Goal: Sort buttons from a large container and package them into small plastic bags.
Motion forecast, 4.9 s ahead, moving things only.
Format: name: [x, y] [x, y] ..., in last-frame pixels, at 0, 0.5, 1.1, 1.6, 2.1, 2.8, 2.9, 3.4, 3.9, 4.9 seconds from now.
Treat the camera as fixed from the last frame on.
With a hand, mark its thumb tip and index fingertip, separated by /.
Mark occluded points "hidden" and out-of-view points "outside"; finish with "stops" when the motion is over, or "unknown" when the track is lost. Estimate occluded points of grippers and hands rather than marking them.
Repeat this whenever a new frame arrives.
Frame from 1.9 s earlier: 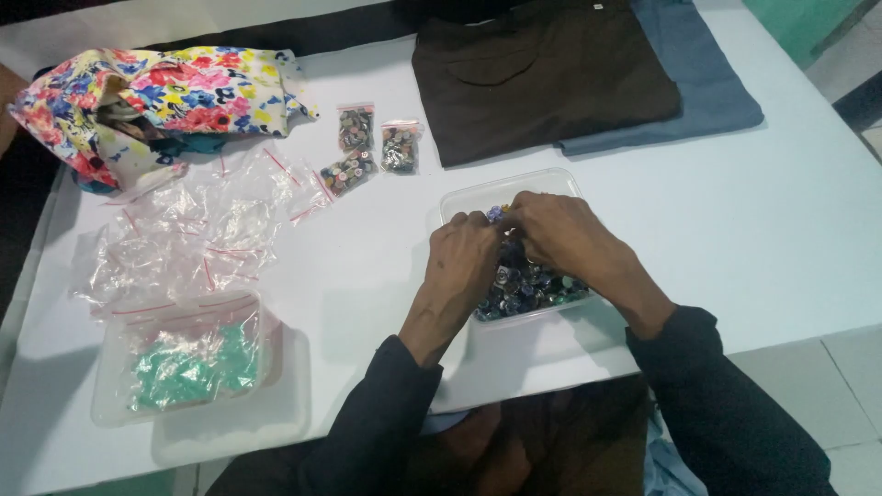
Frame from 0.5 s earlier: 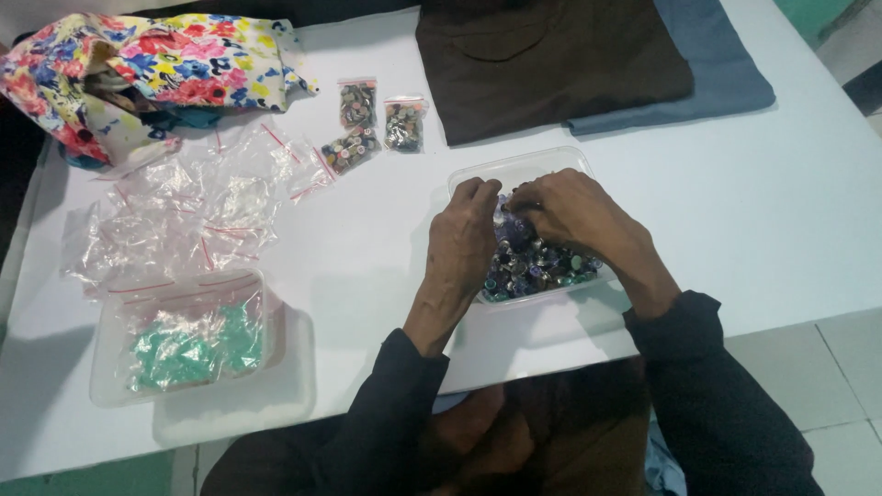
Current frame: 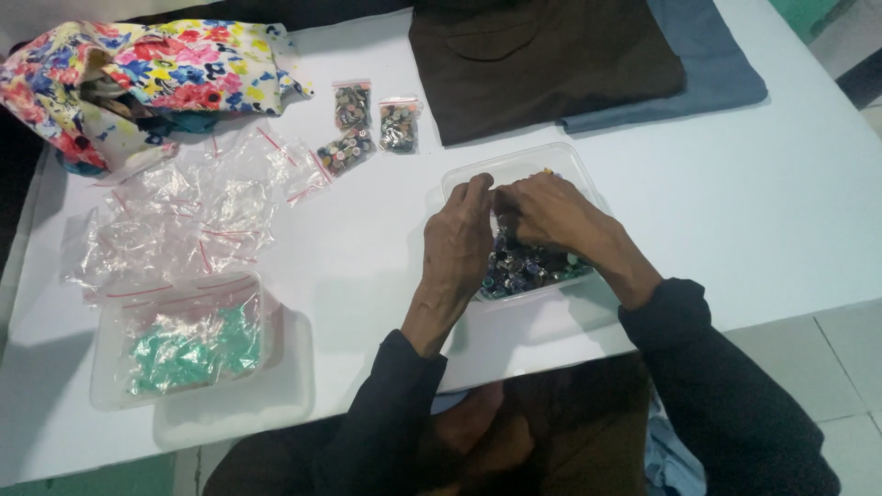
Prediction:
bunch of translucent purple buttons: hidden hidden hidden [500, 199] [502, 197] [500, 198] [500, 197] [497, 194] [487, 203] [373, 260]
left hand: [479, 207]/[488, 184] [485, 202]/[490, 182] [490, 199]/[495, 187] [497, 211]/[506, 193] [500, 207]/[504, 190] [504, 205]/[505, 199] [507, 204]/[506, 197] [502, 208]/[499, 185] [485, 213]/[483, 188] [379, 266]/[371, 245]
right hand: [509, 219]/[506, 213] [495, 226]/[494, 227] [507, 202]/[493, 196] [510, 198]/[503, 188] [512, 192]/[501, 192] [505, 191]/[500, 197] [504, 193]/[500, 197] [498, 188]/[498, 198] [482, 193]/[478, 193] [387, 262]/[380, 253]

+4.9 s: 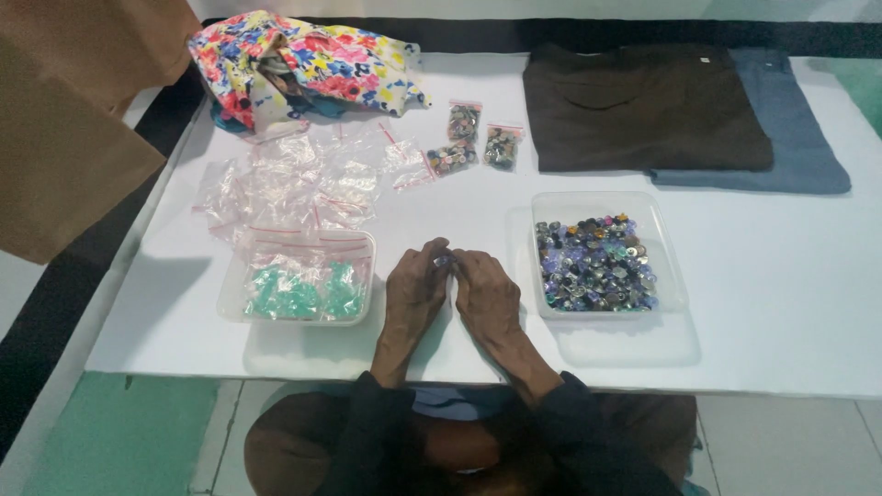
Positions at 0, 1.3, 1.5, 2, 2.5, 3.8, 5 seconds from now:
bunch of translucent purple buttons: [442, 260] [468, 245] stops
left hand: [447, 266]/[445, 245] [570, 217]/[579, 223] [574, 213]/[576, 227] [572, 228]/[575, 232] [582, 217]/[594, 202] [522, 252]/[519, 245] [464, 261]/[459, 241]
right hand: [458, 264]/[453, 255] [604, 216]/[597, 215] [620, 200]/[609, 193] [611, 211]/[603, 203] [588, 237]/[585, 233] [538, 259]/[529, 248] [472, 259]/[479, 241]

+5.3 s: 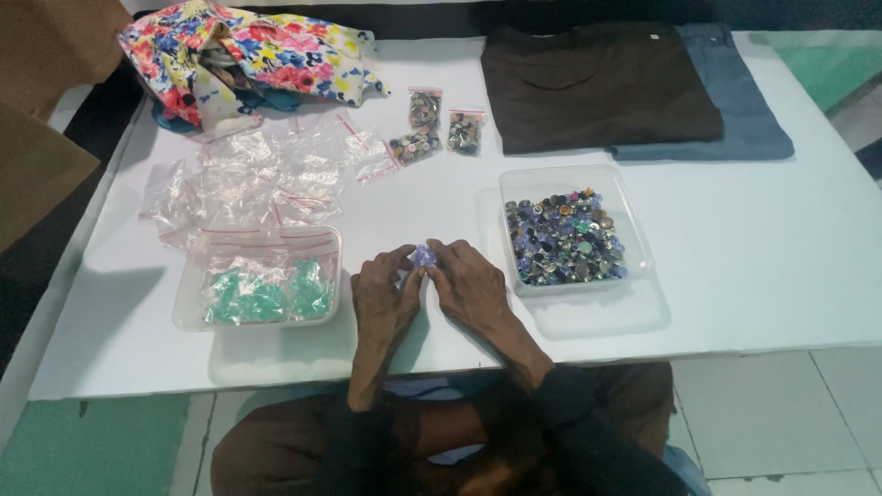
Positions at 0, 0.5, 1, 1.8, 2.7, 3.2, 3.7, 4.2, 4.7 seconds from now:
left hand: [422, 272]/[412, 248] [431, 267]/[418, 244] [431, 261]/[419, 242] [479, 245]/[481, 229] [511, 211]/[513, 214] [496, 220]/[511, 206] [476, 220]/[483, 213] [518, 199]/[527, 190] [399, 297]/[398, 291]
right hand: [425, 266]/[431, 246] [432, 273]/[431, 244] [547, 226]/[540, 218] [517, 228]/[506, 219] [545, 223]/[540, 221] [538, 212]/[526, 212] [509, 214]/[509, 222] [537, 210]/[527, 199] [440, 313]/[433, 299]

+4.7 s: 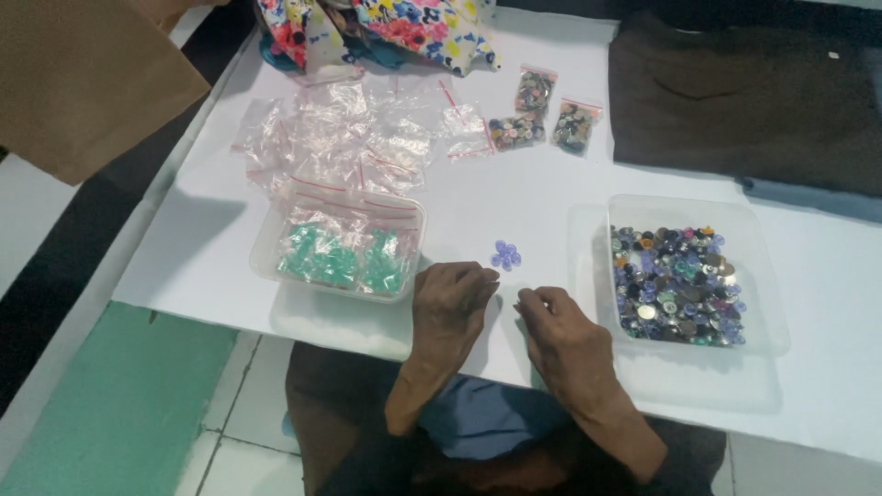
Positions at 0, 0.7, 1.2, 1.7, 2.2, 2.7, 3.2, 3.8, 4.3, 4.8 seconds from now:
small clear zip bag with red seal: [466, 134] [466, 134] [466, 134] [484, 145] [472, 181] [527, 228] [544, 247] [528, 244] [541, 263] [533, 273]
left hand: [490, 285]/[492, 279] [491, 276]/[487, 269] [472, 248]/[475, 228] [476, 252]/[477, 232] [478, 218]/[458, 200] [535, 237]/[519, 208] [554, 271]/[549, 240] [524, 257]/[532, 248] [522, 277]/[559, 261] [503, 287]/[523, 293]
right hand: [526, 312]/[524, 296] [511, 282]/[522, 265] [466, 198]/[467, 187] [492, 182]/[489, 175] [510, 180]/[502, 174] [561, 254]/[554, 254] [570, 257]/[552, 233] [562, 289]/[540, 256] [582, 283]/[556, 286] [589, 304]/[559, 287]

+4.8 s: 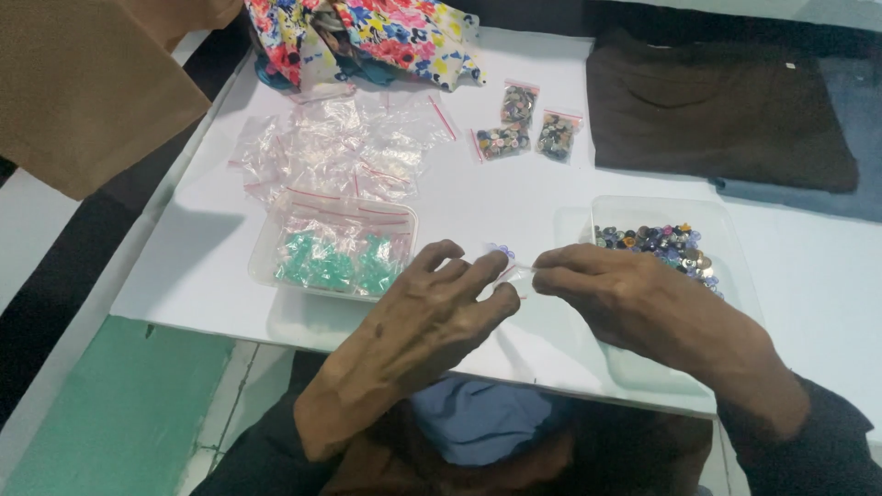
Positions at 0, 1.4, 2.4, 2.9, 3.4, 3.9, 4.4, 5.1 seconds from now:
small clear zip bag with red seal: [510, 274] [477, 246] [471, 249] [473, 255] [469, 258] stops
bunch of translucent purple buttons: [500, 254] [500, 254] [500, 254] [500, 254] [466, 273] stops
left hand: [483, 290]/[503, 294] [466, 256]/[471, 235] [456, 253]/[460, 237] [463, 256]/[468, 240] [467, 254]/[470, 237] [451, 251]/[453, 237] [467, 257]/[465, 242] [458, 253]/[460, 240]
right hand: [568, 303]/[538, 288] [510, 237]/[505, 221] [506, 263]/[504, 253] [518, 246]/[516, 233] [488, 240]/[474, 225] [507, 262]/[495, 247] [494, 248]/[484, 236] [494, 265]/[491, 256]

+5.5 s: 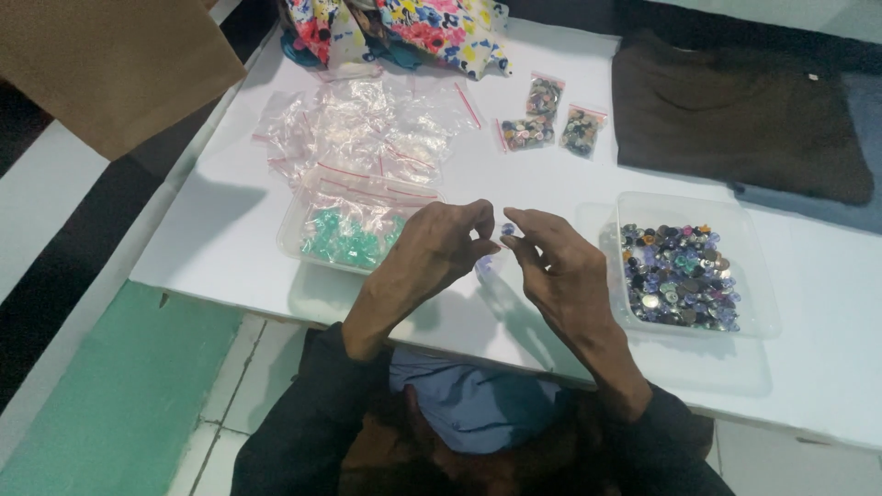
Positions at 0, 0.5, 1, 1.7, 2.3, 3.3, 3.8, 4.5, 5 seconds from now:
small clear zip bag with red seal: [492, 249] [513, 239] [504, 244] [515, 240] [447, 206] [407, 197] [418, 205] [442, 213] [442, 213]
bunch of translucent purple buttons: [485, 265] [512, 253] [499, 256] [514, 254] [463, 227] [413, 214] [417, 217] [444, 220] [444, 220]
left hand: [488, 251]/[487, 238] [509, 243]/[500, 232] [509, 230]/[501, 217] [506, 225]/[510, 219] [409, 193]/[410, 172] [416, 244]/[406, 229] [415, 248]/[415, 237] [440, 249]/[436, 224] [636, 250]/[665, 244]
right hand: [508, 236]/[506, 212] [529, 236]/[518, 210] [526, 227]/[522, 213] [526, 228]/[517, 223] [478, 225]/[488, 187] [414, 196]/[409, 184] [429, 229]/[413, 208] [471, 238]/[480, 212] [718, 254]/[691, 244]

